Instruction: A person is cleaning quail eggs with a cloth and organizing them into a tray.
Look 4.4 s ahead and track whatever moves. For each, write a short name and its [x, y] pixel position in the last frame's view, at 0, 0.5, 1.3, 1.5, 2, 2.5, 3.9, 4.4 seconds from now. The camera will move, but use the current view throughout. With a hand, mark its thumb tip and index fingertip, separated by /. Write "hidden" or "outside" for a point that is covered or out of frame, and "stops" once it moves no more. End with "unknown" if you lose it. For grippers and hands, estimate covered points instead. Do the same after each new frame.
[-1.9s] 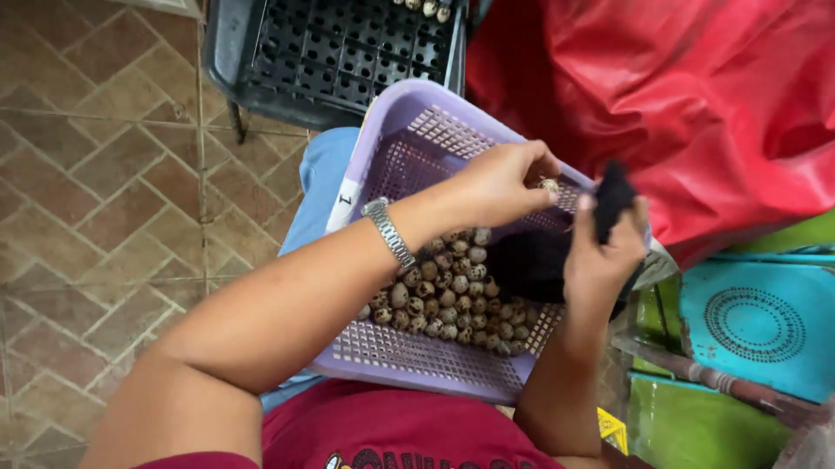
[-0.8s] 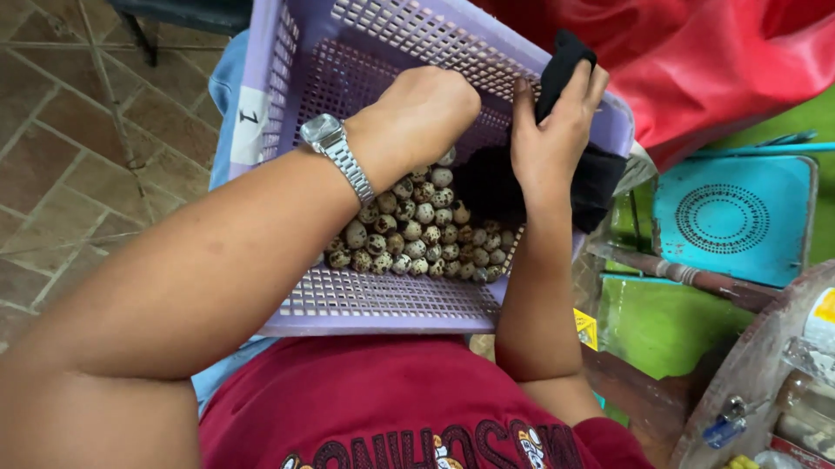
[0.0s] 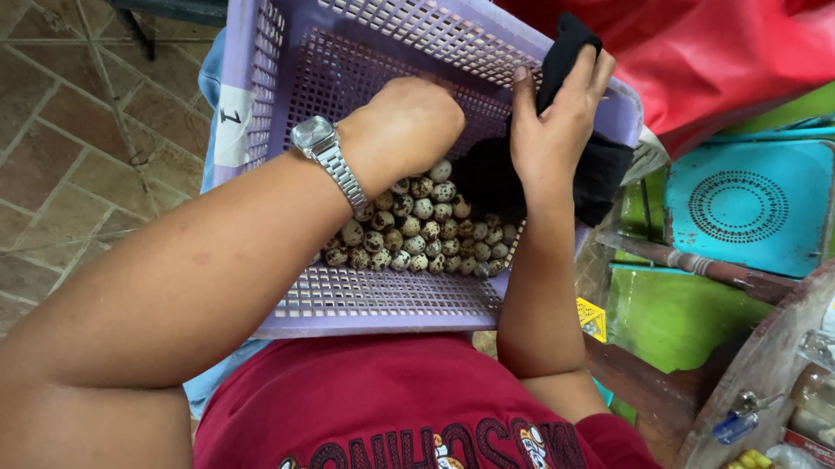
left hand: [419, 140]/[424, 146] [420, 145]/[418, 145] [419, 154]/[423, 165] [418, 158]/[417, 166] [409, 155]/[415, 158] [402, 147]/[409, 156] [398, 166]/[406, 179] [419, 144]/[428, 153]

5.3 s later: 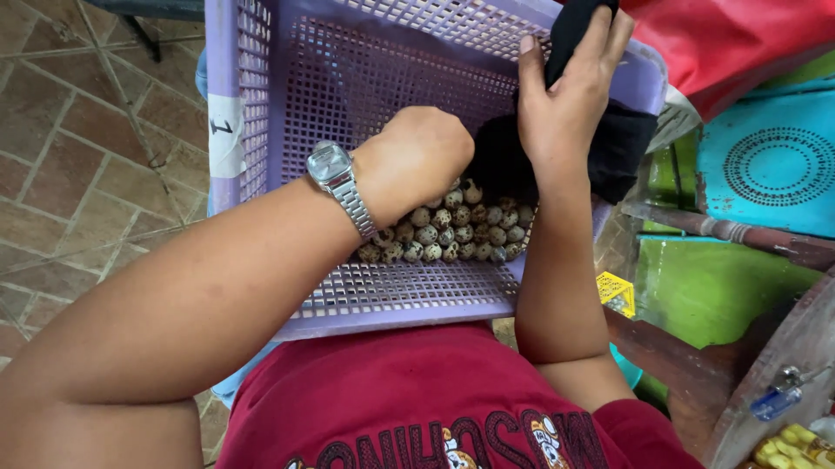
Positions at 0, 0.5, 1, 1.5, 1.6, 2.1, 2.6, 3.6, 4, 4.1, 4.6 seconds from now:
purple plastic basket: [425, 150] [426, 148] [425, 149] [428, 146] [427, 147] [429, 148] [425, 148] [457, 155] [445, 149] [449, 177] [440, 152]
black cloth: [569, 137] [571, 136] [568, 136] [568, 136] [567, 138] [568, 138] [570, 139] [596, 150] [633, 185] [562, 154] [557, 120]
left hand: [439, 162]/[442, 170] [424, 174]/[425, 182] [396, 154]/[399, 159] [387, 148]/[393, 161] [387, 149]/[397, 162] [387, 150]/[392, 169] [402, 143]/[405, 151] [486, 170]/[478, 177] [775, 51]/outside outside outside
right hand: [531, 37]/[597, 4] [531, 36]/[595, 2] [529, 35]/[598, 5] [530, 34]/[596, 5] [528, 39]/[598, 9] [530, 37]/[597, 7] [530, 40]/[594, 6] [568, 61]/[641, 20] [582, 69]/[621, 51] [564, 61]/[606, 48] [550, 34]/[578, 22]

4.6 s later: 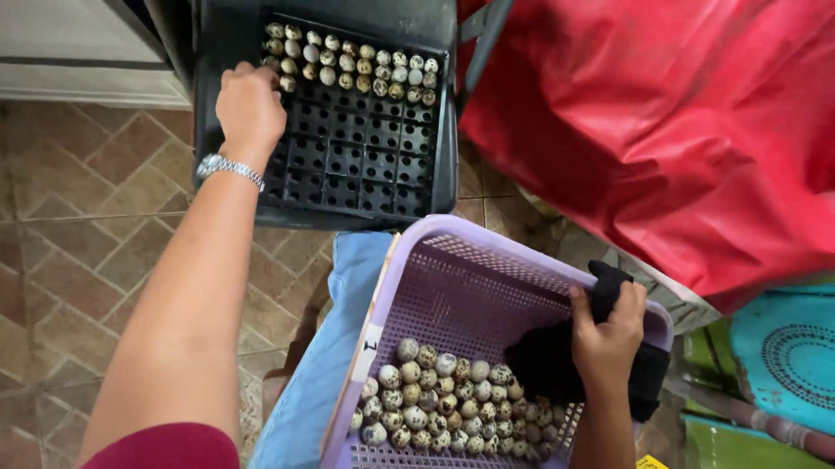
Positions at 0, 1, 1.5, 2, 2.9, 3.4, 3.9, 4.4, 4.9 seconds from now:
purple plastic basket: [485, 365] [493, 369] [494, 368] [494, 369] [496, 365] [494, 367] [489, 378] [460, 351] [443, 350]
black cloth: [587, 354] [584, 352] [585, 350] [584, 350] [584, 346] [583, 342] [595, 346] [596, 381] [624, 388]
left hand: [268, 93]/[273, 87] [286, 91]/[278, 71] [297, 99]/[272, 59] [290, 84]/[279, 47] [273, 66]/[260, 69] [268, 83]/[271, 69] unknown
right hand: [577, 288]/[599, 281] [582, 288]/[606, 287] [581, 286]/[606, 295] [580, 286]/[603, 280] [583, 283]/[606, 286] [581, 281]/[601, 268] [579, 283]/[605, 269] [592, 317]/[612, 286] [588, 336]/[598, 322]

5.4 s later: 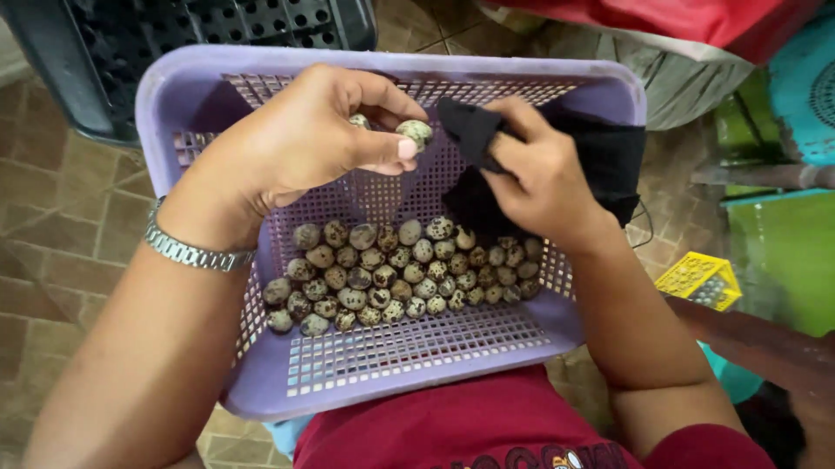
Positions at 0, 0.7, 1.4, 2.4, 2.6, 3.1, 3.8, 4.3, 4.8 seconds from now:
speckled quail egg: hidden hidden hidden hidden hidden [405, 137] [429, 140] [441, 127] [442, 131]
left hand: [416, 150]/[429, 127] [421, 159]/[440, 127] [416, 168]/[434, 132] [368, 214]/[369, 215] [354, 224]/[368, 222] [416, 170]/[440, 140] [432, 171]/[451, 105] [439, 149]/[459, 106] [441, 145]/[462, 109]
right hand: [484, 155]/[476, 143] [480, 170]/[450, 156] [508, 162]/[473, 159] [505, 148]/[467, 143] [502, 149]/[465, 145] [503, 124]/[483, 119] [480, 141]/[467, 147] [482, 148]/[475, 156] [493, 145]/[476, 157]

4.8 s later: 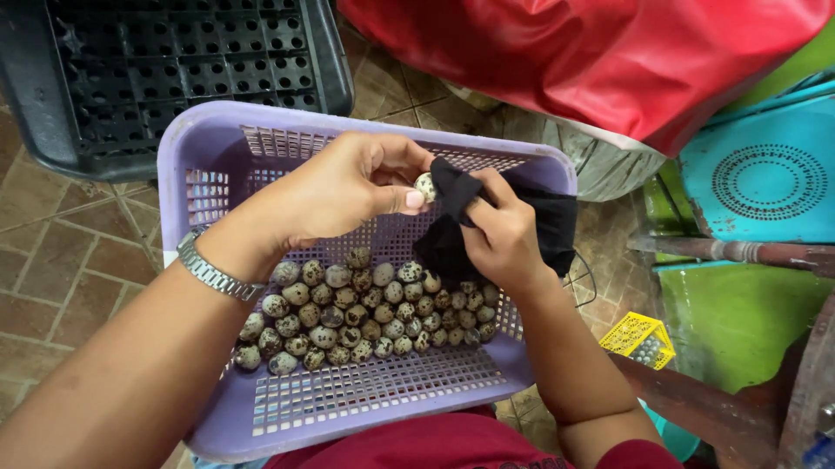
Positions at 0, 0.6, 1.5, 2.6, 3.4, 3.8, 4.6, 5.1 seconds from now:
right hand: [466, 202]/[451, 211] [461, 208]/[450, 215] [464, 198]/[457, 205] [469, 194]/[458, 199] [468, 196]/[459, 203] [470, 200]/[456, 213] [472, 196]/[457, 206] [479, 188]/[467, 192]

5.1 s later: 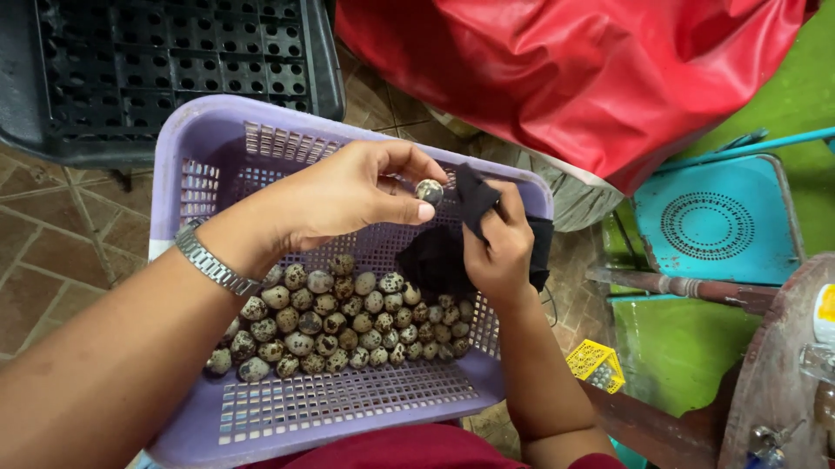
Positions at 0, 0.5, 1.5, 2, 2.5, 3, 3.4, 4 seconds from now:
black cloth: [470, 242] [469, 247] [466, 241] [405, 245] [343, 252] [334, 272] [366, 246] [411, 251]
left hand: [431, 211]/[445, 176] [427, 214]/[448, 183] [362, 229]/[368, 211] [234, 264]/[240, 249] [234, 298]/[229, 291] [216, 313]/[217, 310] [229, 309]/[231, 287] outside
right hand: [472, 204]/[459, 207] [459, 215]/[446, 223] [432, 230]/[420, 218] [364, 270]/[335, 254] [295, 282]/[268, 269] [273, 307]/[233, 280] [285, 269]/[232, 245] [332, 269]/[261, 232]

